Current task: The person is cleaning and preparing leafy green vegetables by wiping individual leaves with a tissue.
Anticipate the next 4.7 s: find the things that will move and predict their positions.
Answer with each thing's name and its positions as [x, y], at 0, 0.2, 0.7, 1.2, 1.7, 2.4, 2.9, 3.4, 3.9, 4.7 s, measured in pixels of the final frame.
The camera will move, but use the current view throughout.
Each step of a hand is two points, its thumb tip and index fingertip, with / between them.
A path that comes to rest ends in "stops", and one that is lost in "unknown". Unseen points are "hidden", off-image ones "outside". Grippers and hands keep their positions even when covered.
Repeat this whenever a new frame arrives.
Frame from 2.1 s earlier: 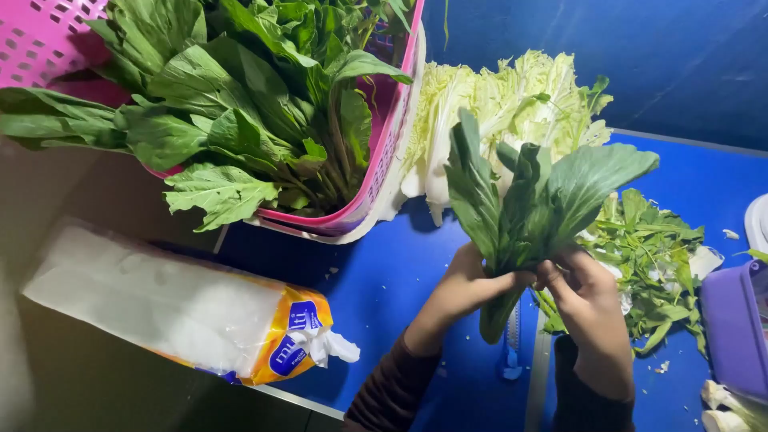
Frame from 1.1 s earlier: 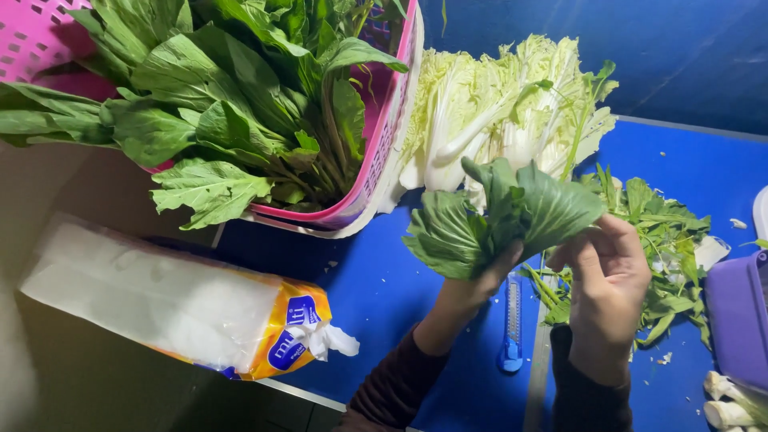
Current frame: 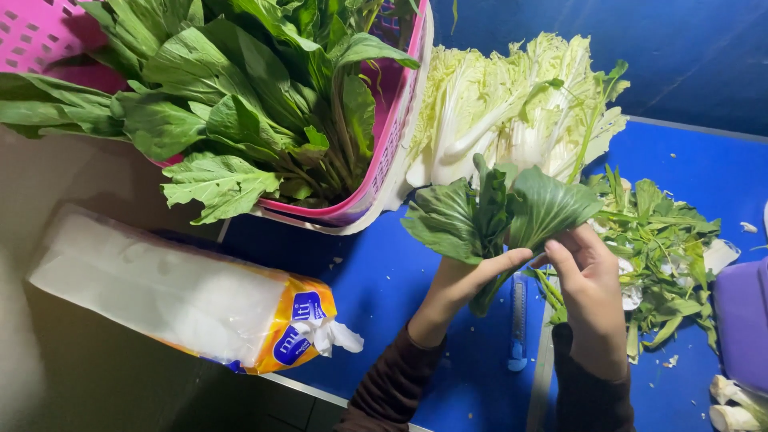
bunch of leafy greens: [486, 228] [477, 229] [469, 229] [479, 229] [492, 235] [425, 224] [489, 179] [471, 157] [475, 155] [503, 158]
single green leaf with stalk: [540, 222] [537, 229] [536, 233] [549, 225] [584, 237] [494, 208] [637, 200] [498, 128] [524, 141] [601, 173]
left hand: [528, 251]/[523, 204] [512, 242]/[505, 236] [503, 238]/[507, 239] [520, 251]/[516, 222] [516, 268]/[519, 251] [469, 220]/[454, 194] [521, 241]/[505, 232] [509, 230]/[500, 213] [515, 235]/[498, 219] [509, 237]/[505, 219]
right hand: [549, 240]/[540, 219] [549, 240]/[540, 223] [559, 235]/[563, 204] [575, 254]/[531, 209] [604, 239]/[617, 209] [491, 274]/[499, 272] [538, 229]/[537, 227] [511, 257]/[518, 235] [511, 249]/[514, 236] [510, 247]/[517, 229]

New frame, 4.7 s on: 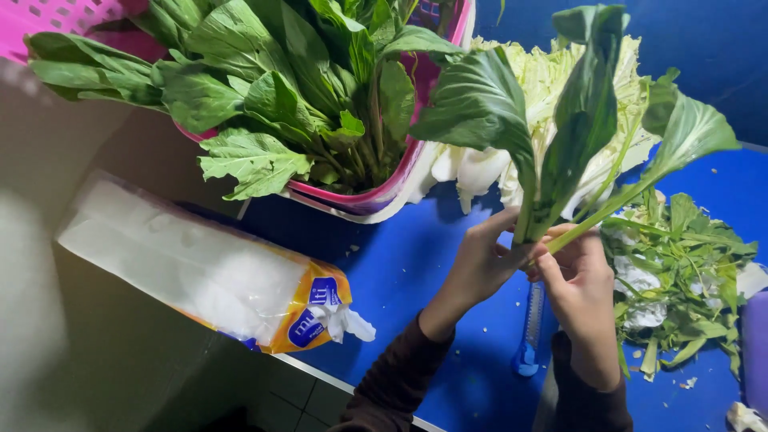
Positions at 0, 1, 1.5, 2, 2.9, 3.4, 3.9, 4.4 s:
bunch of leafy greens: [542, 156] [517, 175] [442, 186] [429, 181] [468, 190] [537, 231] [497, 299] [497, 299]
single green leaf with stalk: [648, 180] [712, 202] [681, 203] [640, 204] [682, 227] outside [684, 212] [570, 206]
left hand: [542, 239]/[539, 220] [540, 250]/[532, 220] [537, 242]/[530, 212] [517, 239]/[518, 209] [526, 262]/[531, 231] [535, 307]/[528, 281] [501, 296]/[490, 249] [566, 244]/[571, 244]
right hand: [539, 249]/[549, 231] [562, 240]/[580, 226] [580, 241]/[592, 227] [587, 258]/[586, 237] [638, 271]/[627, 250] [682, 287]/[683, 241] [607, 304]/[598, 288] [652, 267]/[649, 257]

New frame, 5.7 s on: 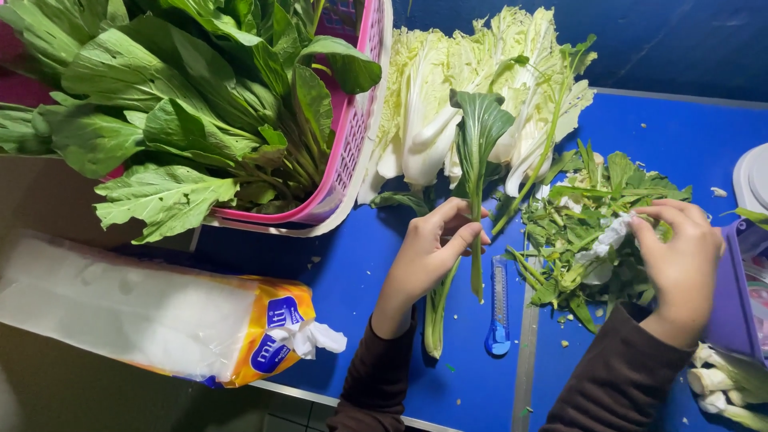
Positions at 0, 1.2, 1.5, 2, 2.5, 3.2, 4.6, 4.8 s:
single green leaf with stalk: [475, 190] [478, 191] [475, 190] [480, 193] [476, 198] [485, 193] [439, 183] [446, 192]
crumpled white tissue: [605, 242] [582, 230] [582, 230] [582, 230] [620, 191] [653, 216] [518, 242] [506, 243]
left hand: [479, 225]/[484, 222] [479, 230]/[485, 224] [477, 231]/[485, 223] [482, 230]/[488, 224] [480, 229]/[485, 224] [481, 231]/[484, 230] [497, 247]/[461, 227] [496, 246]/[470, 225]
right hand: [635, 218]/[637, 215] [581, 231]/[606, 220] [582, 248]/[603, 249] [593, 228]/[617, 223] [662, 191]/[670, 195] [691, 213]/[696, 215] [576, 206]/[607, 184] [512, 266]/[519, 201]

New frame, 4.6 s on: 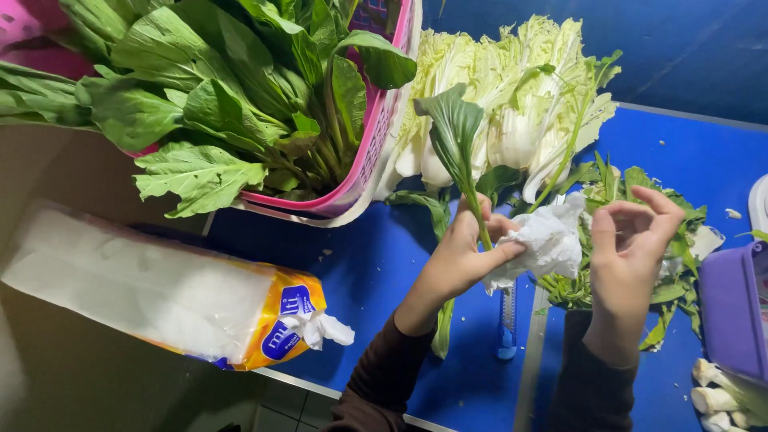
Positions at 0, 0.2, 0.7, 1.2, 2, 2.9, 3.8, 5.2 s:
single green leaf with stalk: [466, 180] [472, 189] [479, 197] [494, 197] [498, 197] [474, 193] [487, 195] [484, 194]
crumpled white tissue: [542, 242] [531, 242] [560, 280] [514, 253] [500, 255] [535, 304] [528, 275] [530, 312]
left hand: [520, 247]/[484, 224] [520, 246]/[494, 223] [498, 210]/[523, 215] [507, 212]/[531, 193] [508, 209]/[540, 199] [498, 221]/[486, 167] [507, 241]/[508, 172] [516, 225]/[489, 168]
right hand: [603, 211]/[636, 191] [537, 265]/[546, 202] [559, 257]/[577, 267] [511, 251]/[501, 239] [512, 268]/[495, 257] [532, 314]/[539, 272] [518, 280]/[525, 247] [525, 319]/[530, 317]

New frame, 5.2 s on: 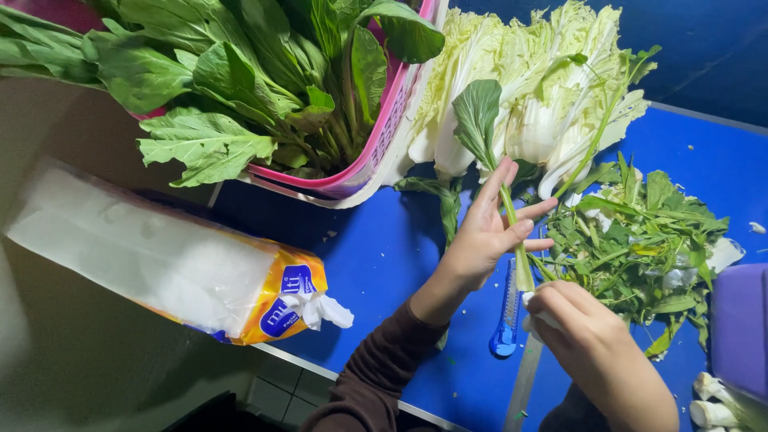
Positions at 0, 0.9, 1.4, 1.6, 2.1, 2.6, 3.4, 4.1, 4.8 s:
single green leaf with stalk: [500, 186] [492, 172] [520, 162] [514, 163] [492, 152] [473, 146] [516, 151] [492, 143] [482, 143]
crumpled white tissue: [538, 312] [531, 275] [533, 262] [531, 272] [531, 277] [520, 279] [527, 261] [513, 274] [524, 274]
left hand: [531, 221]/[508, 158] [529, 222]/[509, 152] [535, 223]/[547, 211] [525, 220]/[539, 207] [507, 208]/[519, 187] [494, 202]/[501, 180] [523, 219]/[538, 195] [503, 208]/[518, 183] [498, 205]/[512, 177]
right hand: [531, 318]/[537, 317] [515, 272]/[519, 248] [523, 257]/[525, 237] [519, 271]/[519, 252] [521, 272]/[521, 254] [511, 279]/[506, 261] [520, 257]/[521, 237] [508, 272]/[504, 253] [513, 268]/[514, 254]

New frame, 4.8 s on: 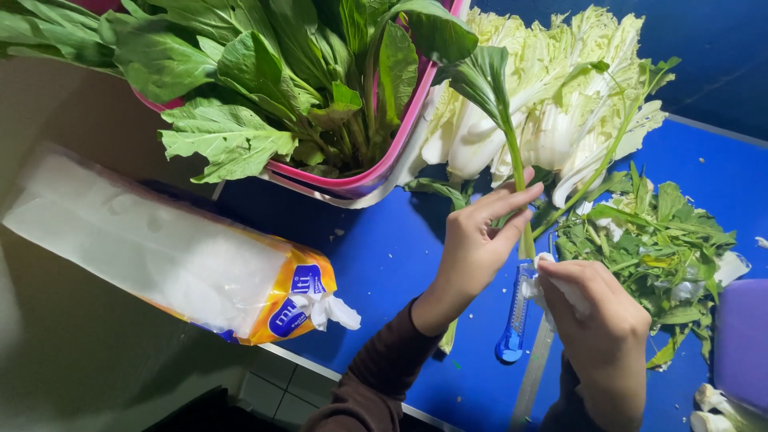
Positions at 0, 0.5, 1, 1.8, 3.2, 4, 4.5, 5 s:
single green leaf with stalk: [514, 150] [519, 158] [526, 171] [527, 167] [587, 188] [542, 175] [521, 172] [512, 170]
crumpled white tissue: [552, 286] [541, 296] [577, 275] [559, 283] [602, 297] [601, 293] [590, 297] [591, 287]
left hand: [527, 214]/[545, 187] [534, 223]/[543, 196] [549, 233]/[553, 204] [549, 229]/[556, 201] [588, 265]/[582, 201] [583, 239]/[562, 197] [570, 234]/[548, 190] [565, 231]/[540, 190]
right hand: [541, 279]/[542, 265] [533, 300]/[530, 289] [568, 272]/[576, 248] [542, 279]/[547, 277] [581, 295]/[586, 287] [578, 285]/[589, 274] [567, 284]/[565, 272] [575, 277]/[576, 263]

